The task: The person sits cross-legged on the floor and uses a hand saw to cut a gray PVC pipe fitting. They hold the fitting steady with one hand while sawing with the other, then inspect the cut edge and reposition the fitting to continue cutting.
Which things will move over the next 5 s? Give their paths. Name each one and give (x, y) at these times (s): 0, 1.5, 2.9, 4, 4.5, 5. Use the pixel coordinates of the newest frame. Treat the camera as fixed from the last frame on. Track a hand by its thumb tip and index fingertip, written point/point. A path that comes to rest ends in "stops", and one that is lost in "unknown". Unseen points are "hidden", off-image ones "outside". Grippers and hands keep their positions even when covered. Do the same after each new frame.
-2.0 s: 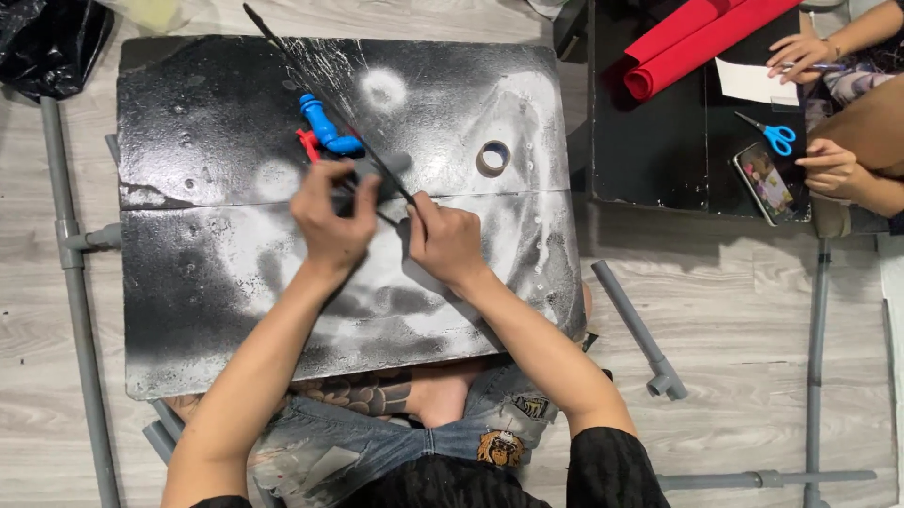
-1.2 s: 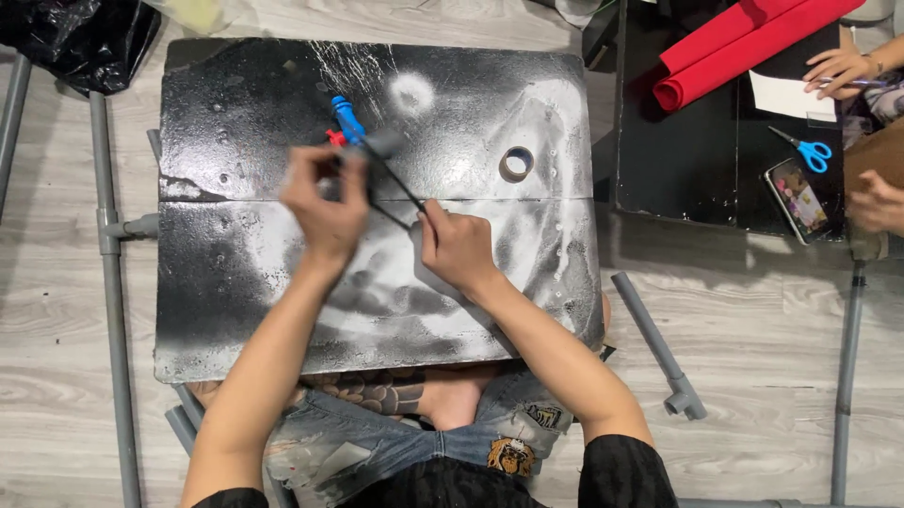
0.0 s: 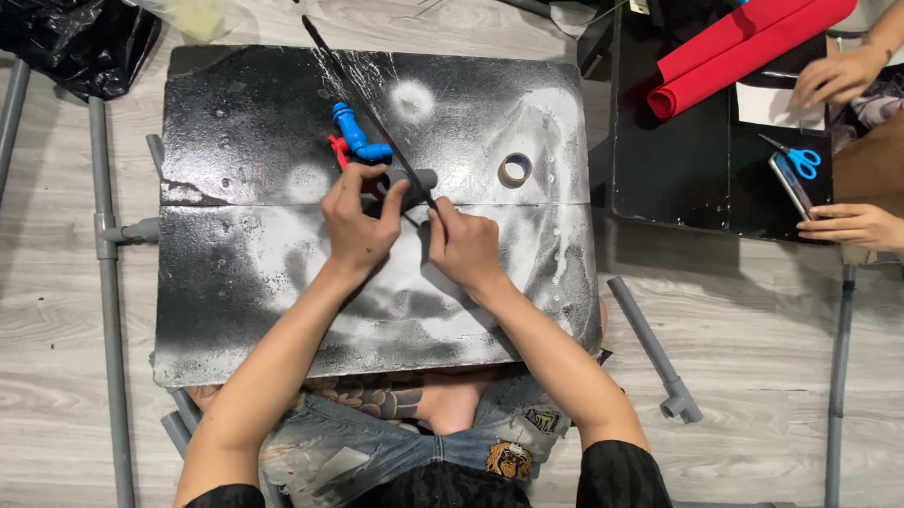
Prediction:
gray PVC tee fitting: (401, 185) (329, 128) (412, 186) (403, 168) (397, 162) (409, 178)
thin hand saw blade with black ends: (374, 120) (355, 149) (376, 126) (389, 126) (375, 125) (383, 116)
left hand: (405, 178)/(384, 172) (317, 128)/(296, 133) (416, 184)/(394, 175) (381, 167)/(372, 153) (387, 167)/(369, 157) (416, 184)/(398, 174)

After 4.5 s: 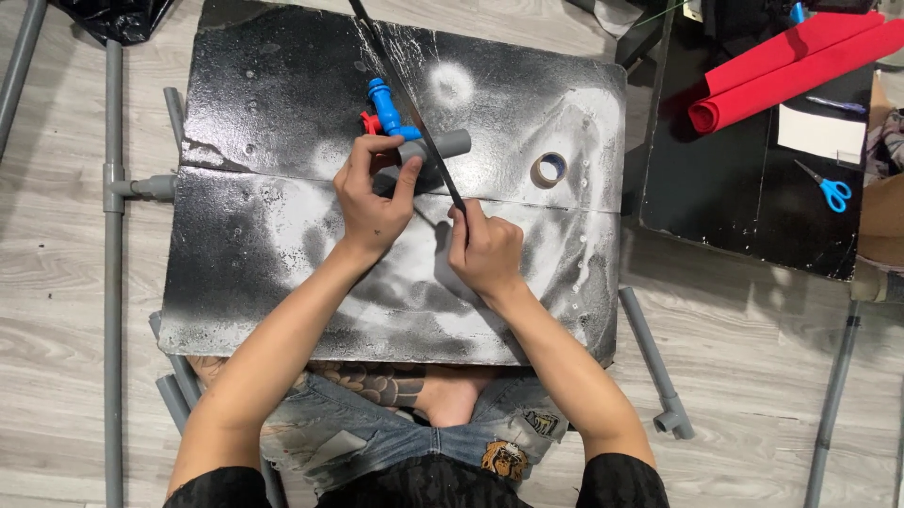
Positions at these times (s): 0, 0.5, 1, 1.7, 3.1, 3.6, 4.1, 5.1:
gray PVC tee fitting: (431, 150) (440, 167) (437, 181) (443, 179) (432, 156) (432, 153) (451, 150) (445, 139)
thin hand saw blade with black ends: (410, 107) (419, 98) (413, 96) (431, 98) (426, 105) (426, 103) (458, 103) (447, 105)
left hand: (420, 154)/(402, 141) (446, 174)/(429, 162) (447, 177)/(430, 164) (452, 177)/(435, 164) (443, 163)/(421, 148) (447, 169)/(432, 153) (442, 165)/(438, 149) (428, 152)/(417, 136)
right hand: (459, 211)/(455, 218) (461, 205)/(461, 213) (457, 203)/(459, 214) (462, 202)/(458, 217) (457, 203)/(452, 221) (456, 200)/(451, 218) (470, 193)/(460, 208) (469, 197)/(456, 218)

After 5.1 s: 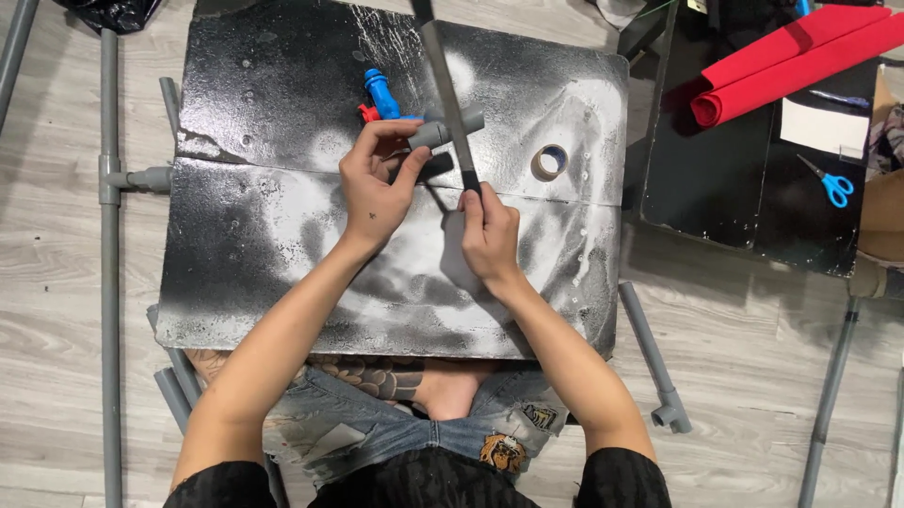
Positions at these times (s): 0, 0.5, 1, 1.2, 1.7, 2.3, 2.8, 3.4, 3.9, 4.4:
thin hand saw blade with black ends: (448, 96) (456, 88) (479, 88) (467, 88) (490, 88) (484, 89) (457, 93) (525, 76) (505, 79) (469, 108)
right hand: (470, 191)/(456, 212) (477, 189)/(463, 215) (485, 188)/(468, 213) (482, 189)/(467, 213) (487, 187)/(470, 219) (485, 188)/(471, 224) (474, 191)/(467, 223) (513, 175)/(494, 203) (500, 175)/(486, 198) (493, 180)/(505, 161)

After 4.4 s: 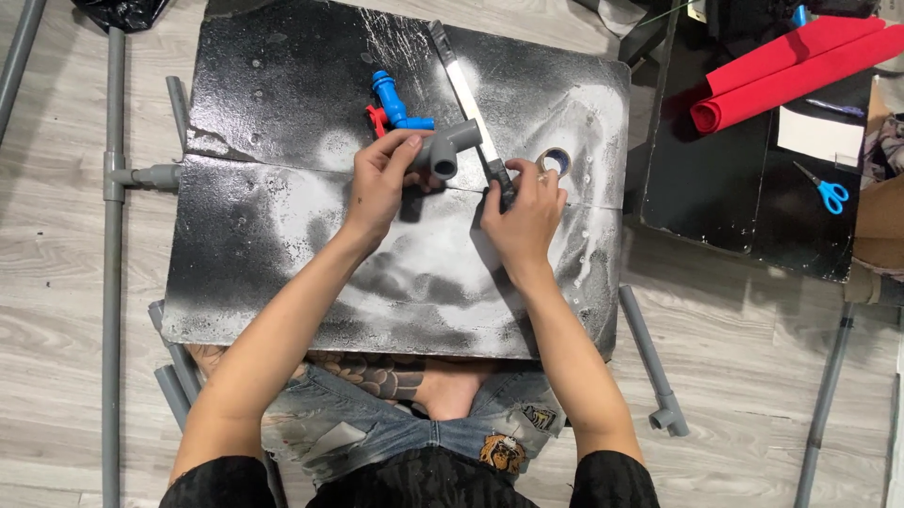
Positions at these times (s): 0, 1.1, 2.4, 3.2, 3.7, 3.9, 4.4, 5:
gray PVC tee fitting: (444, 147) (464, 187) (467, 179) (455, 149) (470, 157) (475, 165) (481, 167) (464, 158)
left hand: (419, 137)/(433, 134) (449, 161)/(458, 163) (445, 172)/(451, 159) (448, 181)/(448, 134) (463, 188)/(454, 151) (461, 184)/(456, 154) (461, 185)/(465, 158) (465, 184)/(452, 149)
right hand: (494, 185)/(507, 165) (463, 192)/(478, 175) (467, 182)/(499, 166) (472, 197)/(470, 182) (453, 211)/(458, 195) (436, 223)/(453, 189) (447, 204)/(467, 178) (439, 215)/(457, 194)

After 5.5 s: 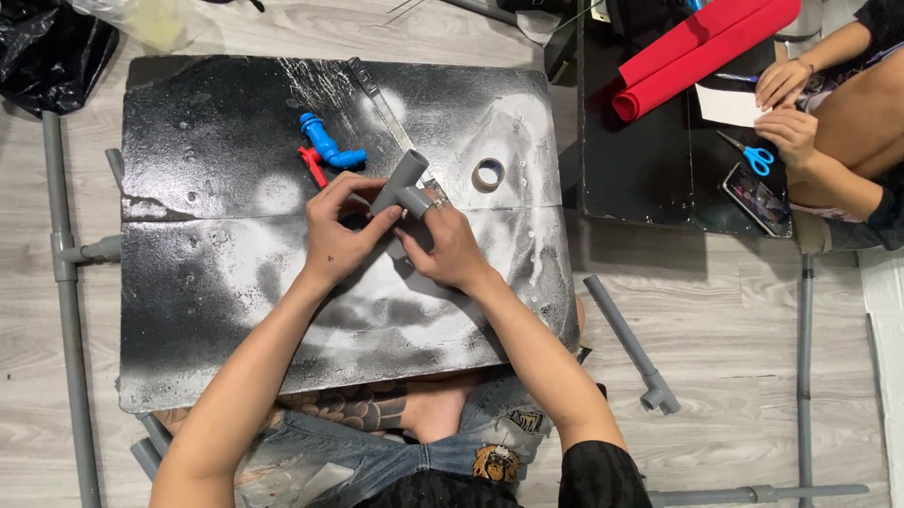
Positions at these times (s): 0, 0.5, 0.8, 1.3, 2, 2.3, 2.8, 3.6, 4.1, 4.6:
gray PVC tee fitting: (401, 186) (383, 171) (380, 172) (399, 180) (420, 171) (422, 166) (397, 171) (374, 165) (374, 167) (352, 169)
left hand: (400, 205)/(386, 181) (379, 186)/(368, 169) (374, 184)/(365, 167) (352, 174)/(367, 176) (339, 161)/(338, 163) (340, 160)/(351, 168) (397, 196)/(379, 166) (364, 176)/(356, 149) (364, 176)/(356, 151) (344, 173)/(331, 134)
right hand: (390, 231)/(404, 218) (404, 225)/(402, 198) (411, 214)/(401, 192) (404, 218)/(404, 198) (416, 204)/(418, 183) (418, 205)/(422, 172) (402, 234)/(400, 179) (433, 198)/(436, 162) (433, 196)/(431, 168) (432, 199)/(453, 192)

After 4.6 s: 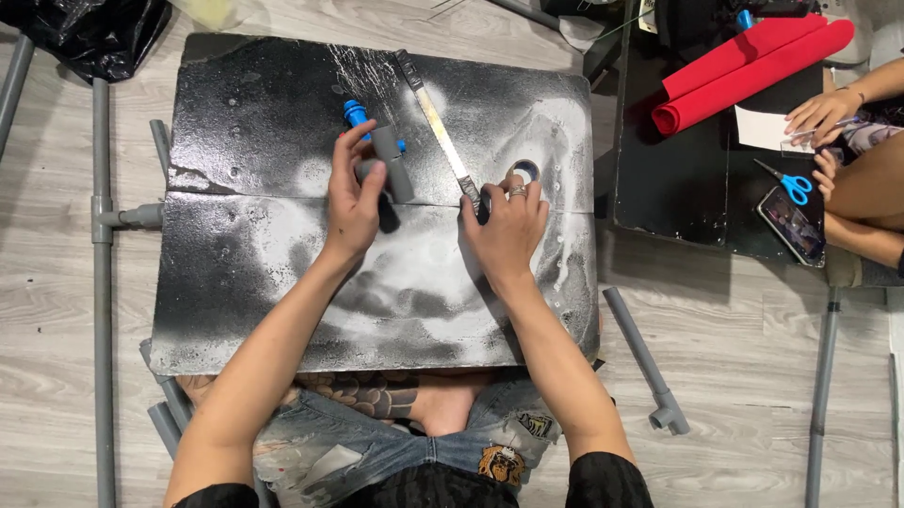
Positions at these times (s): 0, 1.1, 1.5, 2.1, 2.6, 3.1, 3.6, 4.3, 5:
gray PVC tee fitting: (391, 161) (432, 194) (427, 184) (426, 185) (429, 191) (428, 198) (431, 201) stops
thin hand saw blade with black ends: (441, 133) (453, 112) (454, 99) (455, 103) (456, 103) (454, 105) (467, 104) (451, 203) (441, 188)
left hand: (384, 163)/(375, 125) (433, 205)/(431, 182) (429, 194)/(417, 168) (424, 191)/(415, 172) (417, 182)/(421, 169) (426, 197)/(417, 182) (422, 203)/(415, 185) (424, 200)/(418, 194) (429, 197)/(421, 193)
right hand: (463, 198)/(484, 192) (490, 192)/(493, 183) (490, 189)/(485, 194) (488, 189)/(485, 195) (488, 189)/(486, 195) (489, 191)/(486, 197) (491, 198)/(491, 202) (490, 277)/(495, 277) (473, 265)/(479, 273)

